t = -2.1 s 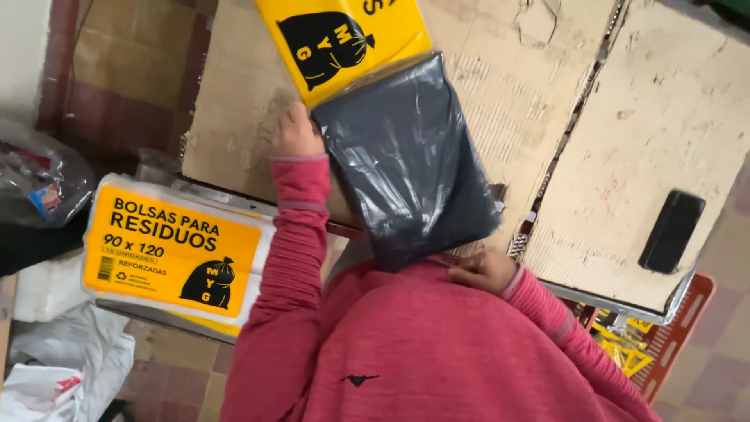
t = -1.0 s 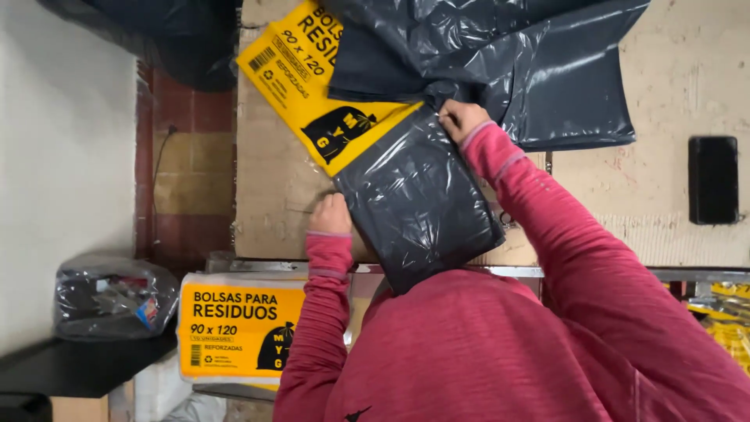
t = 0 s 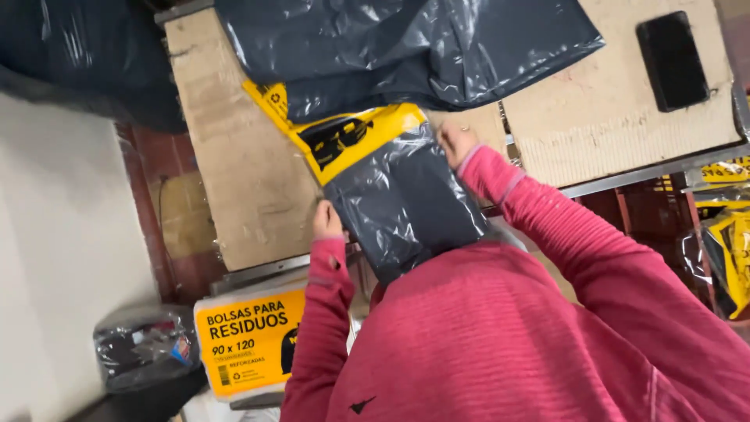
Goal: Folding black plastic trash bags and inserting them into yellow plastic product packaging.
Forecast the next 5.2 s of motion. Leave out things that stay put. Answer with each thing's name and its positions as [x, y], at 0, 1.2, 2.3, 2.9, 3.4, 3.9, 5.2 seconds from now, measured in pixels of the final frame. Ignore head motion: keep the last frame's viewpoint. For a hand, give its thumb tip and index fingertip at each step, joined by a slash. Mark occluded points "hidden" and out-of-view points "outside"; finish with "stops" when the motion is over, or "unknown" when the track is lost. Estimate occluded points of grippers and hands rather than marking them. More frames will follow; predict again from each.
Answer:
folded black trash bags: [407, 205] [742, 381] hidden hidden hidden hidden hidden
yellow printed packaging sleeve: [346, 135] [592, 289] outside stops
stack of black trash bags: [404, 49] [404, 49] [404, 49] outside [424, 47] [459, 152] [444, 99]
left hand: [333, 207]/[337, 211] [680, 336]/[673, 337] [505, 246]/[505, 253] [426, 156]/[444, 162] [318, 215]/[331, 196] unknown
right hand: [439, 141]/[437, 140] outside [710, 168]/[727, 155] [585, 42]/[584, 46] [645, 148]/[619, 149] outside/[740, 216] [633, 114]/[649, 108]

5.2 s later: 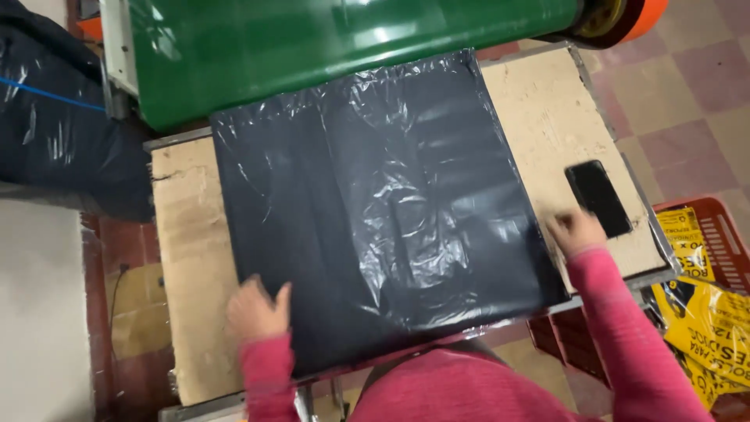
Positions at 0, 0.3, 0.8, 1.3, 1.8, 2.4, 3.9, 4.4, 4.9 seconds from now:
stack of black trash bags: [381, 211] [380, 212] [391, 244] [386, 212] [386, 241] [382, 251] [475, 259] [460, 250] [449, 243]
left hand: [291, 290]/[259, 284] [393, 186]/[378, 155] [207, 210]/[239, 216] [245, 175]/[245, 166] [305, 317]/[294, 294] [294, 307]/[244, 288] [467, 244]/[454, 233] outside outside
right hand: [543, 223]/[556, 217] [467, 96]/[492, 84] [513, 171]/[509, 164] [492, 120]/[492, 111] [494, 256]/[486, 240] [475, 226]/[493, 198] [509, 205]/[509, 162] unknown

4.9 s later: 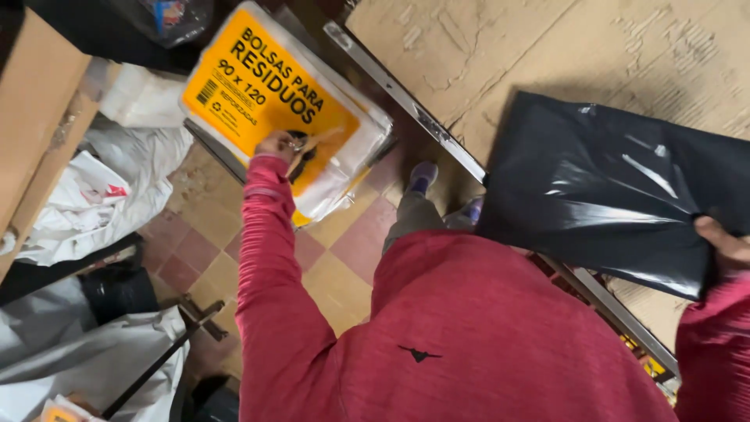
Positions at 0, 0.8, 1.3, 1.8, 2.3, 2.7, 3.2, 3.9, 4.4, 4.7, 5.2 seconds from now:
stack of black trash bags: [615, 193] [471, 124] [749, 180] [687, 164] [542, 186] [556, 193] [533, 130] [520, 178] outside hidden hidden
yellow printed packaging sleeve: [272, 103] [734, 134] outside outside outside outside outside [557, 59] [619, 201] outside [634, 374]
stack of black trash bags: hidden hidden hidden outside outside outside outside outside outside outside [728, 81]
left hand: [293, 145]/[291, 140] [641, 247]/[649, 239] [652, 186]/[668, 183] outside [532, 46]/[559, 16] [514, 58]/[528, 44] [485, 46]/[485, 43] [445, 138]/[445, 135] [645, 370]/[657, 349] [658, 199]/[638, 204] [487, 139]/[478, 136]
right hand: [716, 207]/[730, 196] [575, 202]/[597, 177] [714, 187]/[708, 162] [698, 236]/[712, 219] [598, 227]/[589, 214] [613, 231]/[606, 217] [548, 234]/[537, 235] [600, 208]/[599, 207] [680, 365]/[723, 363] outside [652, 192]/[689, 208]

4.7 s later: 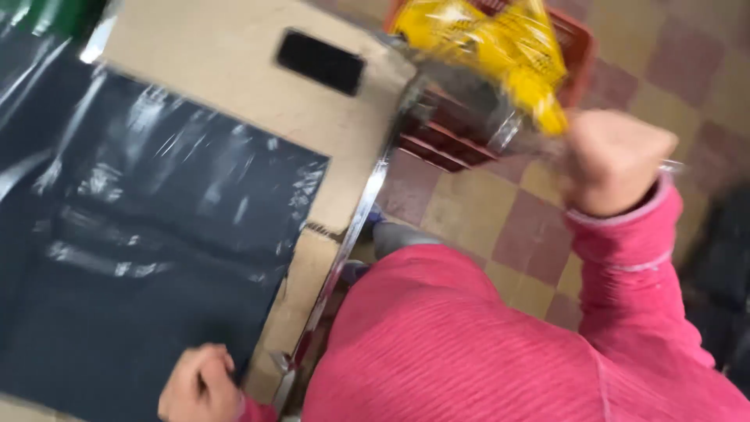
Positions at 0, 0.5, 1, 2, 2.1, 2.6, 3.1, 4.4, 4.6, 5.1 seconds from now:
yellow printed packaging sleeve: [486, 53] [447, 67] stops
stack of black trash bags: [146, 234] [107, 337] [87, 344] [59, 280] [51, 305] [3, 371] outside outside [32, 300] [43, 310]
left hand: [205, 349]/[219, 351] [236, 412]/[239, 409] [200, 377]/[245, 327] [232, 369]/[244, 349] [246, 380]/[254, 364] [209, 397]/[225, 343] outside outside outside [189, 342]/[129, 341]
right hand: [555, 139]/[575, 143] [245, 204]/[248, 162] [167, 178]/[172, 180] [152, 152]/[157, 142] [207, 203]/[152, 179] [99, 188]/[138, 200] [216, 258]/[222, 263] [246, 124]/[260, 125] [307, 141]/[322, 139] [212, 260]/[181, 235]

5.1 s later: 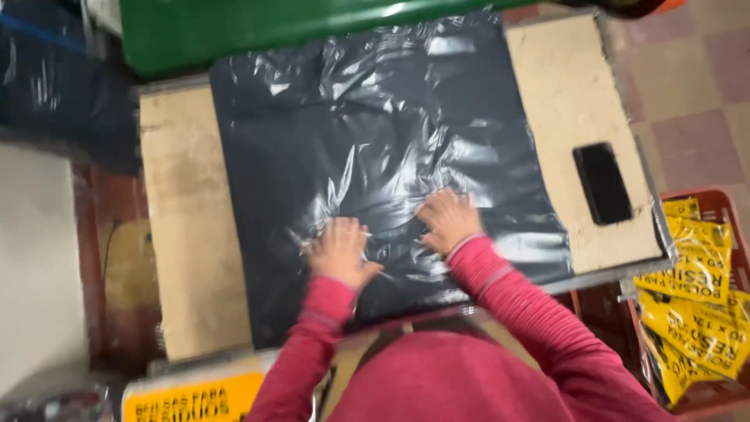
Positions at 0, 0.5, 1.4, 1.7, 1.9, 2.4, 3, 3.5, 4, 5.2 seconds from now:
stack of black trash bags: [387, 176] [384, 168] [390, 206] [392, 162] [400, 189] [394, 203] [405, 219] [423, 226] [465, 204] [579, 139]
left hand: [370, 263]/[345, 223] [303, 108]/[274, 89] [236, 170]/[225, 163] [243, 132]/[238, 124] [242, 212]/[240, 201] [367, 226]/[361, 207] [302, 315]/[285, 276] [375, 243]/[376, 244] [419, 184]/[405, 170] [268, 65]/[284, 58]
right hand: [435, 231]/[435, 197] [475, 65]/[499, 45] [512, 120]/[508, 112] unknown

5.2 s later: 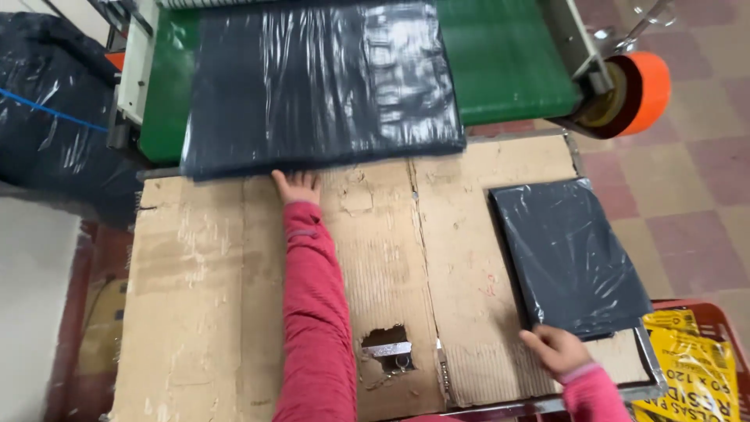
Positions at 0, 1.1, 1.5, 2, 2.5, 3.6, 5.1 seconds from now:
stack of black trash bags: [568, 258] [580, 229] stops
stack of black trash bags: [326, 88] [323, 254] [330, 215] [355, 275] [356, 264] [335, 260] [342, 301]
left hand: [275, 170]/[291, 161] [180, 194]/[161, 179] [210, 345]/[193, 353] [223, 364]/[208, 373] [380, 237]/[368, 208] [181, 229]/[179, 222] [259, 386]/[259, 381]
right hand: [524, 333]/[534, 349] [500, 228]/[492, 222] [496, 270]/[502, 267] [515, 296]/[533, 289] [446, 149]/[455, 148] [474, 181]/[475, 175] [308, 382]/[306, 337]

